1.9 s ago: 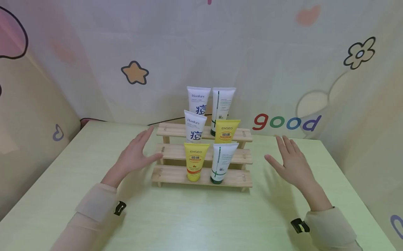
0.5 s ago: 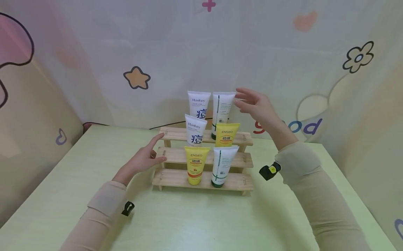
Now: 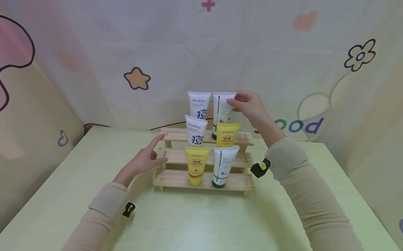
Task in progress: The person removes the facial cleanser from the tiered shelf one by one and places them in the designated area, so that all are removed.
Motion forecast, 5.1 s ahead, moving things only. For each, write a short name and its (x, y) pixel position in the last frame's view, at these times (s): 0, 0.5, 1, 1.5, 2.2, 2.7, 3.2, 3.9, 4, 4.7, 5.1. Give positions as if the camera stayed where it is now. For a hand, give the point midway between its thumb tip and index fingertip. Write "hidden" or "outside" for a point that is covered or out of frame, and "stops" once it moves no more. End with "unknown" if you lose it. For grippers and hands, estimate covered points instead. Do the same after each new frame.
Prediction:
white cleanser tube with green cap: (222, 113) (235, 112) (254, 117) (270, 127) (274, 145) (273, 155) (272, 157) (274, 162) stops
right hand: (227, 100) (240, 99) (258, 100) (273, 107) (275, 124) (271, 136) (271, 141) (278, 140) (279, 139) (275, 130) (265, 126)

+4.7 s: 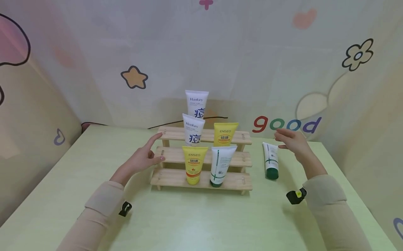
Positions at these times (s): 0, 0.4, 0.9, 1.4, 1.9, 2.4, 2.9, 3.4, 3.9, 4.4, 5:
white and blue Hankey tube: (196, 110) (196, 110) (196, 110) (196, 110) (196, 110) (196, 110) (197, 110) (202, 107) (215, 96) (231, 92) (253, 98)
right hand: (273, 130) (263, 125) (247, 120) (230, 108) (216, 101) (205, 94) (201, 102) (208, 97) (221, 82) (236, 79) (258, 84)

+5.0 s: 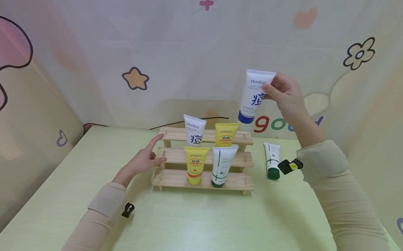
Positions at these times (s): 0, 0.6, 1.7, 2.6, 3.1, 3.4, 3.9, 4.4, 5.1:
white and blue Hankey tube: (254, 98) (274, 110) (301, 152) (295, 159) (292, 165) stops
right hand: (258, 84) (277, 95) (300, 135) (295, 141) (295, 144) (293, 136) (280, 131) (251, 136) (230, 128)

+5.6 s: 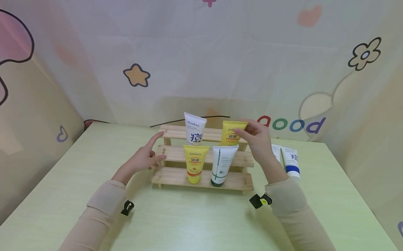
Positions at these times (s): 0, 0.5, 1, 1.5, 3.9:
yellow cleanser tube: (232, 137) (260, 144) (286, 151) (316, 155) (315, 172)
right hand: (234, 126) (265, 128) (291, 134) (316, 137) (319, 148)

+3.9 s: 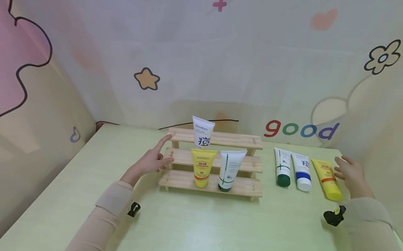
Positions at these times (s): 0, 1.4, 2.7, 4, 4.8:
white and blue Hankey tube: (202, 138) (202, 138) (202, 138) (207, 139) (234, 130)
right hand: (332, 154) (269, 134) (214, 126) (206, 125) (237, 113)

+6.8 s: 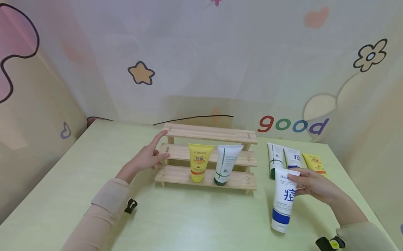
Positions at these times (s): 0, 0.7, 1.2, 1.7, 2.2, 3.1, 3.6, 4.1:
white and blue Hankey tube: (285, 199) (279, 207) (282, 210) stops
white cleanser tube with green cap: (226, 165) (226, 165) (226, 165) (226, 165) (226, 165) (225, 165) (239, 166) (268, 172)
right hand: (283, 173) (274, 179) (281, 177) (273, 171) (251, 168) (228, 156) (241, 156) (269, 161)

